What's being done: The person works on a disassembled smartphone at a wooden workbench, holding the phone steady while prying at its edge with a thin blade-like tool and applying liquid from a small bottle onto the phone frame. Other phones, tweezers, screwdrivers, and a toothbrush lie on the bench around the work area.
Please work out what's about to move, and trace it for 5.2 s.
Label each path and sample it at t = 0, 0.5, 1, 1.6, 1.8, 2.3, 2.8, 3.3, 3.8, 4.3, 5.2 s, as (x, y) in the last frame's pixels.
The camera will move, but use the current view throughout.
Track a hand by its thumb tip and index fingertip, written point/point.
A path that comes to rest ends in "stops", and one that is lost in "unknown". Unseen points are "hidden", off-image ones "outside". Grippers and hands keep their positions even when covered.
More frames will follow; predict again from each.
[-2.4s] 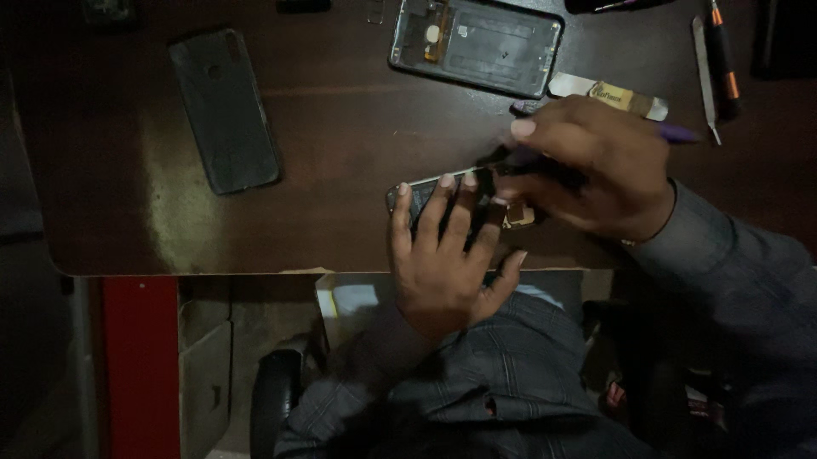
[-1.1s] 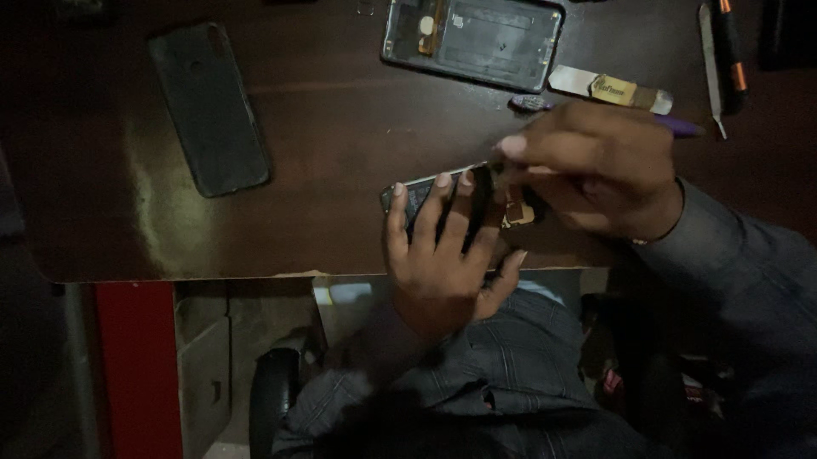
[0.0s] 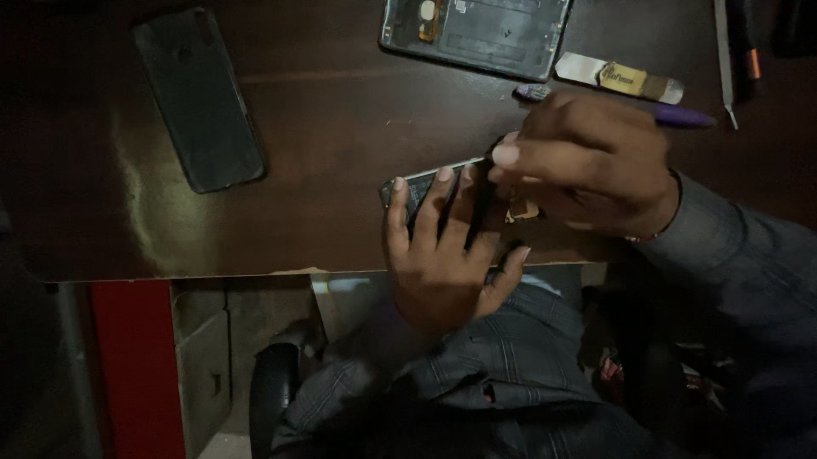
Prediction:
opened smartphone with exposed battery: (462, 195) (462, 195) (461, 196) (462, 195) (462, 194) (462, 195) (463, 196) (462, 195) (466, 197) (486, 213) (468, 226)
blue screwdriver with white cap: (504, 164) (509, 156) (512, 157) (513, 154) (510, 165) (509, 161) (512, 161) (526, 152) (512, 170) (683, 38) outside
left hand: (522, 245)/(501, 189) (522, 248)/(493, 207) (518, 250)/(491, 210) (520, 247)/(493, 201) (522, 246)/(500, 194) (521, 246)/(496, 195) (521, 246)/(497, 198) (521, 246)/(497, 198) (522, 250)/(504, 193) (520, 261)/(498, 205) (367, 227)/(335, 192)
right hand: (496, 172)/(503, 154) (519, 173)/(516, 142) (516, 182)/(521, 142) (517, 166)/(520, 138) (502, 179)/(505, 157) (506, 172)/(512, 149) (522, 169)/(514, 145) (520, 171)/(525, 127) (506, 169)/(503, 148) (739, 31)/outside (536, 31)/(536, 2)

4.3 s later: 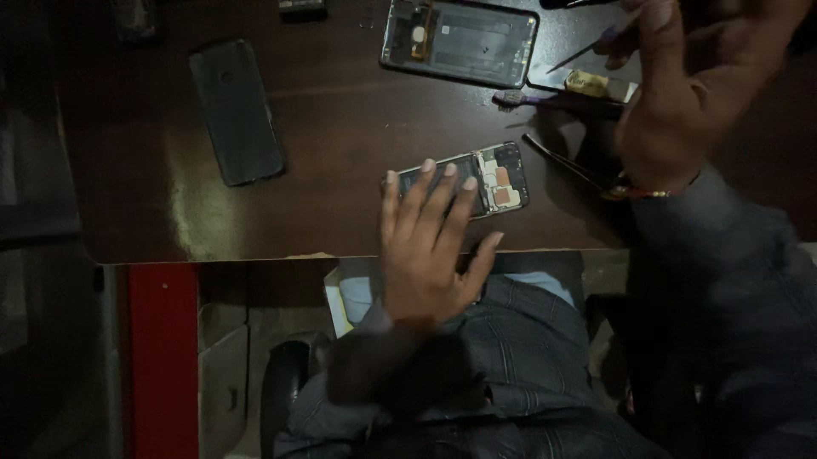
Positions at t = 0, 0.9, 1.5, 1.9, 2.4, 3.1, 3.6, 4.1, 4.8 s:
opened smartphone with exposed battery: (460, 189) (442, 196) (442, 196) (442, 196) (442, 196) (442, 196) (442, 196) (448, 200) (458, 189)
blue screwdriver with white cap: (613, 38) (507, 10) (489, 19) (485, 15) (481, 13) (492, 3) outside (622, 214) (608, 288)
left hand: (495, 236)/(470, 182) (359, 201)/(331, 167) (356, 199)/(330, 163) (353, 197)/(325, 162) (352, 198)/(324, 161) (354, 197)/(327, 160) (365, 209)/(344, 174) (432, 247)/(389, 182) (455, 233)/(432, 155)
right hand: (658, 31)/outside (501, 43)/(501, 21) (491, 43)/(490, 16) (485, 45)/(487, 15) (483, 35)/outside (487, 23)/(497, 6) (504, 17)/outside (578, 214)/(578, 196) (573, 287)/(570, 277)

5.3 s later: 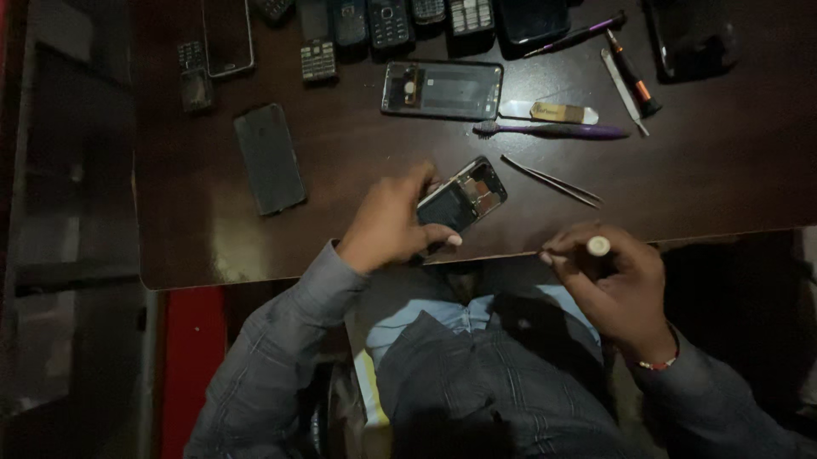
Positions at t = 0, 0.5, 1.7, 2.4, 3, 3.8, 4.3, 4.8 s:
opened smartphone with exposed battery: (453, 208) (468, 252) (477, 288) (483, 299) (491, 293) (474, 275) (457, 247) (452, 224)
blue screwdriver with white cap: (599, 258) (616, 268) (599, 329) (587, 348) (603, 296) (570, 238) (554, 206) (558, 207)
left hand: (461, 243)/(434, 188) (474, 273)/(451, 256) (507, 319)/(486, 288) (514, 333)/(482, 324) (511, 329)/(492, 303) (480, 295)/(470, 262) (452, 264)/(441, 241) (463, 283)/(439, 201)
right hand: (554, 258)/(558, 248) (546, 253)/(575, 242) (535, 309)/(558, 278) (556, 351)/(552, 295) (533, 294)/(545, 255) (520, 252)/(511, 237) (514, 213)/(499, 199) (516, 210)/(513, 197)

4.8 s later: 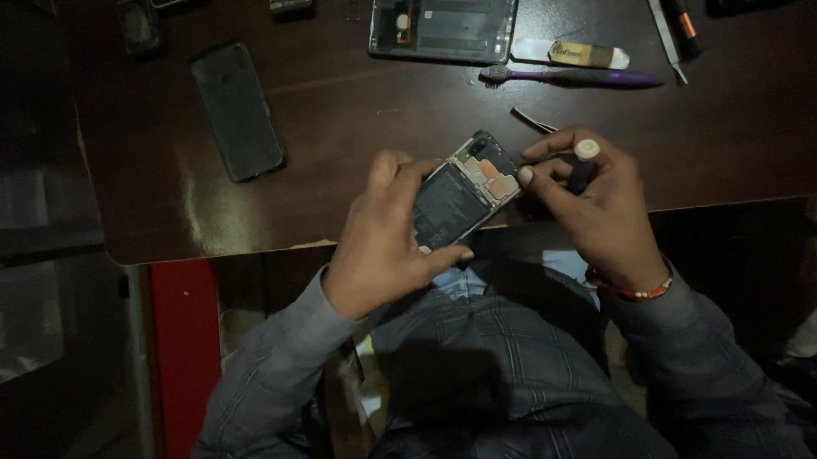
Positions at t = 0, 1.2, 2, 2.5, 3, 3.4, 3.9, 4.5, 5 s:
opened smartphone with exposed battery: (457, 195) (440, 169) stops
blue screwdriver with white cap: (581, 171) (583, 140) (524, 148) (516, 151) (512, 152) (479, 186) stops
left hand: (467, 260)/(440, 165) (437, 212)/(433, 134) (431, 209)/(426, 148) stops
right hand: (530, 174)/(527, 159) (561, 145)/(589, 112) (512, 162)/(562, 112) (505, 164)/(551, 115) (500, 167)/(543, 122) (478, 196)/(485, 166) (476, 193)/(476, 172) (480, 196)/(481, 166) (477, 192)/(479, 174)

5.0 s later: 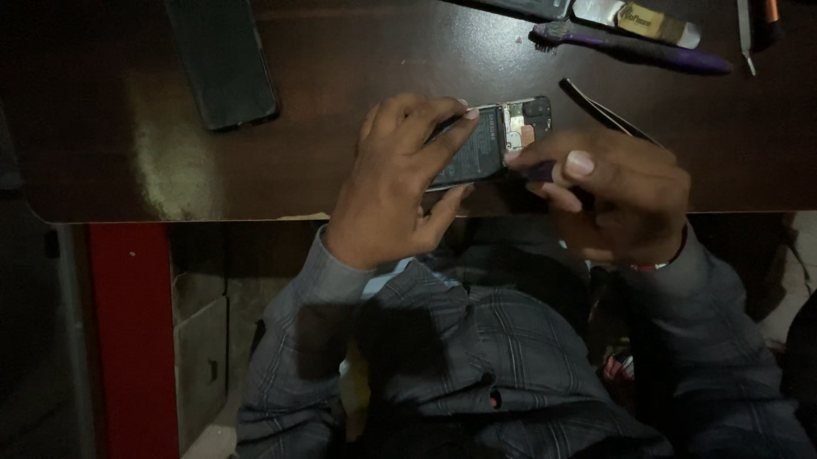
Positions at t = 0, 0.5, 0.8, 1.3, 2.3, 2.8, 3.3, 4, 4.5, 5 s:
blue screwdriver with white cap: (544, 171) (536, 167) (533, 175) (529, 175) (537, 170) (546, 168) (551, 152) (551, 155) (556, 170) (565, 179)
right hand: (535, 176)/(570, 154) (538, 194)/(549, 163) (519, 200)/(532, 169) (516, 198)/(525, 156) (510, 198)/(541, 148) (525, 221)/(559, 141) (542, 161)/(562, 127) (527, 167)/(561, 133) (544, 175)/(564, 148) (556, 181)/(569, 159)

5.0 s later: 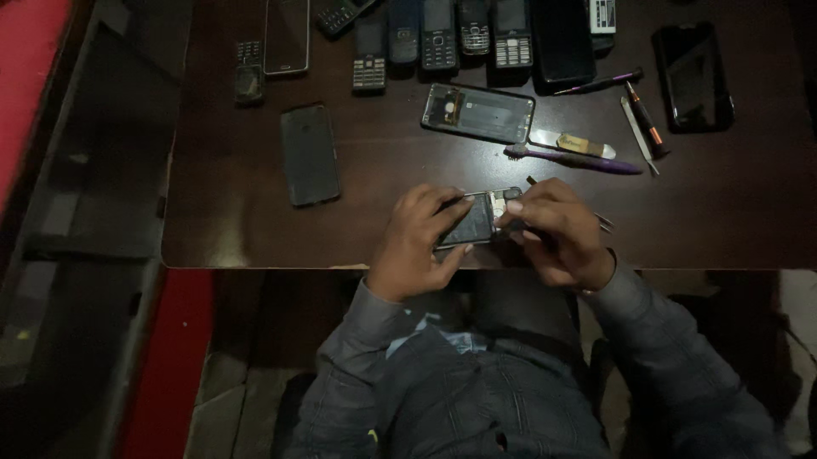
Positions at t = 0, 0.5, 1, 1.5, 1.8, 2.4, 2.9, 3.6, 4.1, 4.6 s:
opened smartphone with exposed battery: (470, 218) (468, 218) (471, 217) (466, 215) (465, 215) (465, 212) (464, 212) (461, 212) (455, 211) (456, 207)
blue screwdriver with white cap: (514, 221) (515, 220) (509, 225) (607, 115) (522, 107) (505, 114) (496, 112) (520, 191) (530, 216) (539, 214)
left hand: (466, 249)/(468, 199) (463, 249)/(468, 204) (465, 248)/(468, 203) (459, 247)/(462, 202) (459, 245)/(461, 201) (457, 244)/(462, 200) (459, 243)/(462, 200) (451, 241)/(454, 201) (448, 244)/(451, 195) (454, 241)/(454, 191)
right hand: (515, 228)/(508, 203) (499, 241)/(508, 203) (498, 236)/(504, 209) (589, 133)/(599, 101) (510, 116)/(514, 101) (496, 115)/(497, 105) (499, 118)/(490, 102) (523, 205)/(528, 183) (524, 230)/(519, 205) (522, 216)/(521, 200)

